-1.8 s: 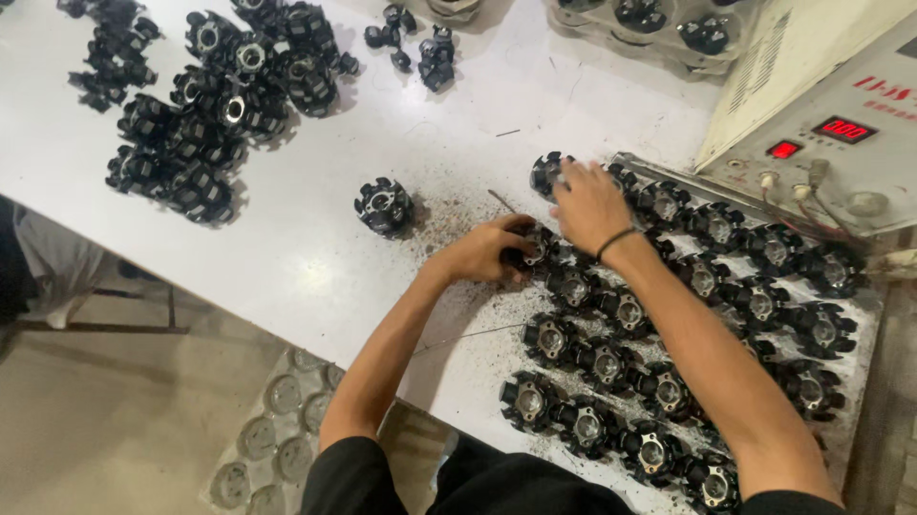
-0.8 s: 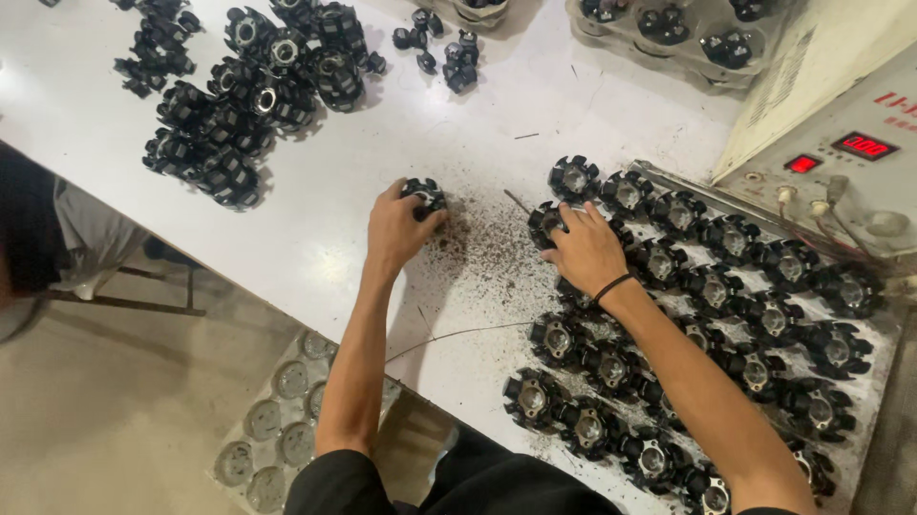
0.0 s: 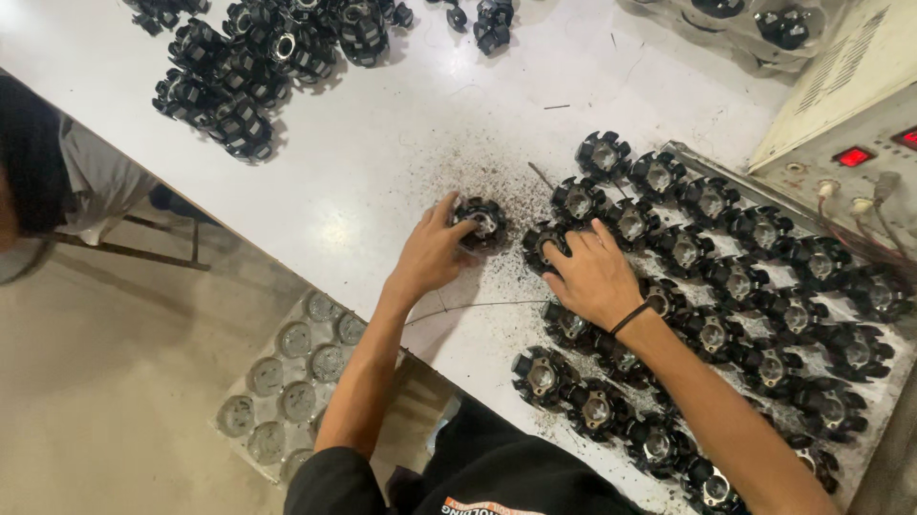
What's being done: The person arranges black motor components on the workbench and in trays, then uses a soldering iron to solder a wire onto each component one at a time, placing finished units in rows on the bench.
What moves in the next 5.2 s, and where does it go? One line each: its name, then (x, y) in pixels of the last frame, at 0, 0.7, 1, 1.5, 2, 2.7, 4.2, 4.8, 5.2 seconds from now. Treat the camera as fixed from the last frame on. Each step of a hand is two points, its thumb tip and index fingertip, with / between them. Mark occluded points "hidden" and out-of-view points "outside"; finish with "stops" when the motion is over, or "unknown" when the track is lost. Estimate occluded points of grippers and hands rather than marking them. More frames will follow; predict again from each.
black motor stator: (480, 225) (517, 290) stops
black motor stator: hidden hidden (279, 140) (397, 179) (397, 179) (397, 179) (397, 179) (355, 129) (341, 132)
black motor stator: hidden hidden (247, 84) (295, 114) (297, 124) (490, 344) stops
black motor stator: hidden hidden (260, 101) (303, 141) (298, 140) stops
left hand: (473, 254)/(475, 227) (299, 119)/(232, 87) (303, 135)/(273, 125) (341, 164)/(304, 126) (332, 135)/(301, 132) (499, 379)/(489, 349) (644, 222)/(660, 168) (391, 155)/(364, 101) (405, 318)/(347, 287)
right hand: (546, 278)/(554, 252) (525, 323)/(528, 295) (525, 326)/(526, 294) (524, 325)/(527, 295) (517, 325)/(528, 299) (518, 329)/(524, 302) (670, 229)/(702, 194) (671, 225)/(697, 191) (594, 270)/(614, 205)

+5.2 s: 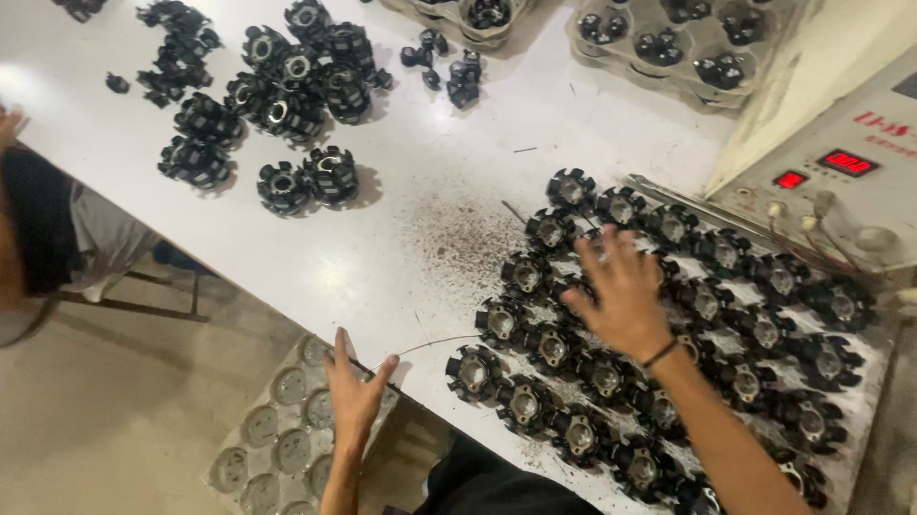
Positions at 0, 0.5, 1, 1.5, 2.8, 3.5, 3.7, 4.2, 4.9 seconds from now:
thin solder wire: (423, 346) (344, 339) hidden hidden hidden (692, 508) (686, 508) (666, 513) hidden
left hand: (394, 355)/(339, 328) (215, 362)/(230, 354) (429, 451)/(448, 438) outside outside outside outside outside (723, 495)/(772, 494)
right hand: (570, 300)/(582, 237) (478, 353)/(474, 300) (452, 444)/(438, 448) outside outside outside outside outside outside

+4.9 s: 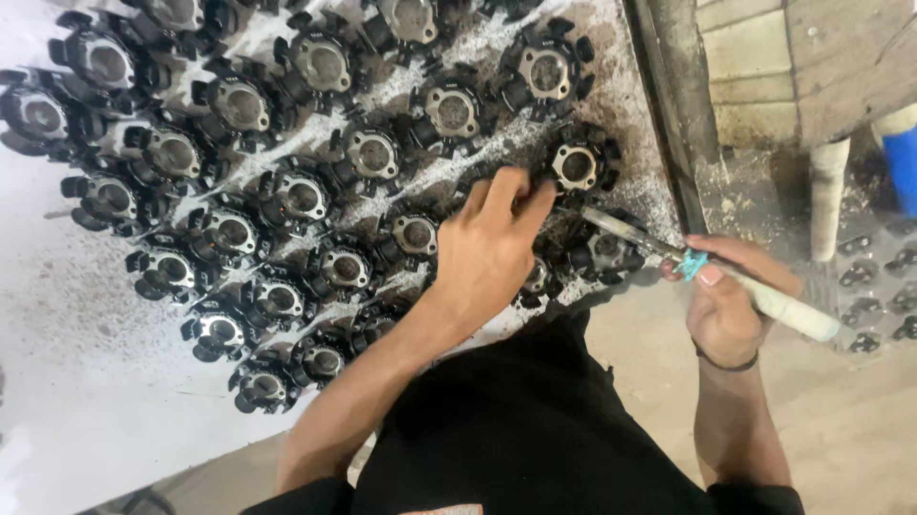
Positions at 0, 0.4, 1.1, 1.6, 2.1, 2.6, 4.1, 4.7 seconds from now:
thin solder wire: hidden hidden hidden hidden hidden (363, 353) (369, 294) (395, 292)
soldering iron with white handle and teal collar: (693, 265) (692, 246) (707, 170) (680, 136) (655, 90) (665, 17) outside outside
left hand: (520, 227)/(551, 183) (539, 221)/(555, 198) (504, 152)/(543, 121) (509, 126)/(528, 106) (527, 118)/(541, 90) outside outside outside
right hand: (719, 276)/(704, 253) (706, 249)/(693, 231) (728, 170)/(708, 156) (698, 140)/(680, 123) (651, 74)/(649, 65) (692, 18)/outside outside outside

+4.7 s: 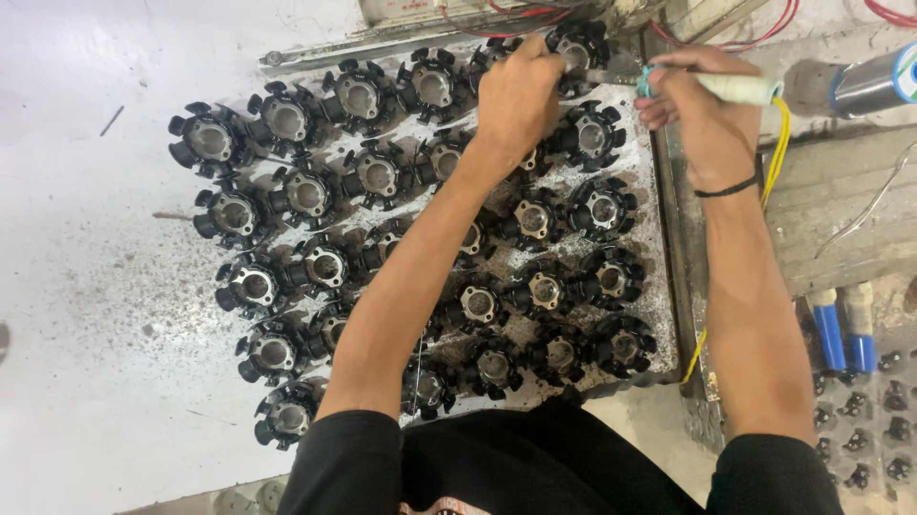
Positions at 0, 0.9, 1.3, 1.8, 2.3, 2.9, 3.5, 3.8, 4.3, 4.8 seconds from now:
thin solder wire: (420, 358) (413, 343) (417, 349) (385, 226) (399, 228) (406, 249) (413, 270) (417, 269) (421, 306) (426, 344)
soldering iron with white handle and teal collar: (652, 82) (589, 102) (574, 71) (601, 173) (598, 179) (625, 217) (614, 265) (594, 257) (625, 345) (618, 355)
left hand: (545, 77)/(557, 72) (466, 90)/(481, 84) (481, 94)/(493, 84) (465, 155)/(484, 135) (486, 171)/(499, 159) (457, 133)/(466, 112) (499, 241)/(514, 230) (502, 243)/(515, 226) (496, 306)/(518, 282) (510, 325)/(524, 307)
right hand: (665, 75)/(655, 64) (599, 98)/(589, 86) (581, 61)/(573, 61) (611, 168)/(603, 153) (605, 172)/(597, 161) (639, 215)/(631, 200) (622, 262)/(613, 245) (594, 251)/(594, 238) (637, 351)/(628, 329) (627, 359)/(622, 340)

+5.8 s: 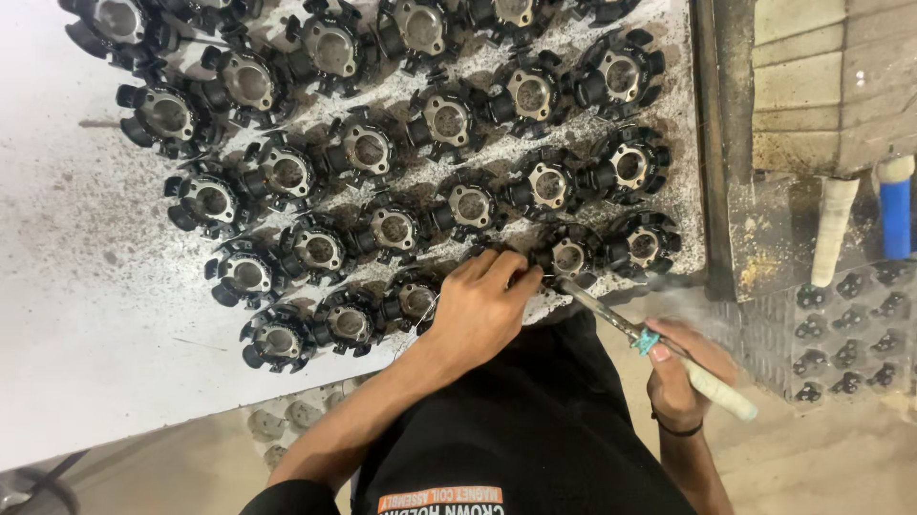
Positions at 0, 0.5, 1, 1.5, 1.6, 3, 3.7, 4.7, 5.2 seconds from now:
thin solder wire: (427, 310) (437, 309) (398, 339) (357, 372) (360, 367) hidden (360, 324) hidden hidden
soldering iron with white handle and teal collar: (648, 340) (635, 335) (626, 333) (588, 348) (582, 349) (567, 269) (549, 258) (541, 155) (566, 120)
left hand: (518, 292)/(536, 272) (535, 292)/(549, 275) (456, 308)/(472, 285) (458, 321)/(473, 298) (464, 322)/(478, 299) (447, 251)/(454, 225) (466, 241)/(462, 218) (440, 172)/(443, 149) (405, 147)/(412, 113)
right hand: (662, 350)/(657, 323) (637, 336)/(647, 317) (632, 338)/(632, 310) (591, 353)/(592, 328) (584, 354)/(587, 330) (571, 271)/(576, 246) (551, 261)/(553, 235) (547, 152)/(548, 136) (569, 107)/(568, 88)

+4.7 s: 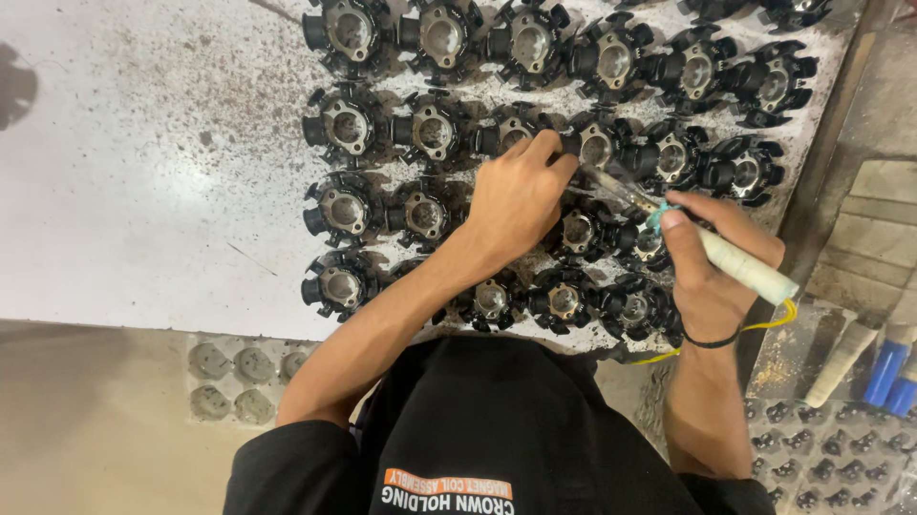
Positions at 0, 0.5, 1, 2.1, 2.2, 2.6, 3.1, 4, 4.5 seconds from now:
thin solder wire: hidden hidden hidden (418, 279) hidden hidden hidden (426, 223) (424, 239)
soldering iron with white handle and teal collar: (663, 217) (699, 197) (701, 128) (741, 51) (739, 22) (726, 14) outside outside outside
left hand: (545, 192)/(560, 173) (560, 162)/(589, 137) (555, 83)/(575, 68) outside unknown
right hand: (672, 217)/(676, 203) (710, 189)/(713, 172) (712, 131)/(720, 111) (750, 48)/(756, 30) (751, 27)/(758, 6) (736, 14)/outside outside outside outside

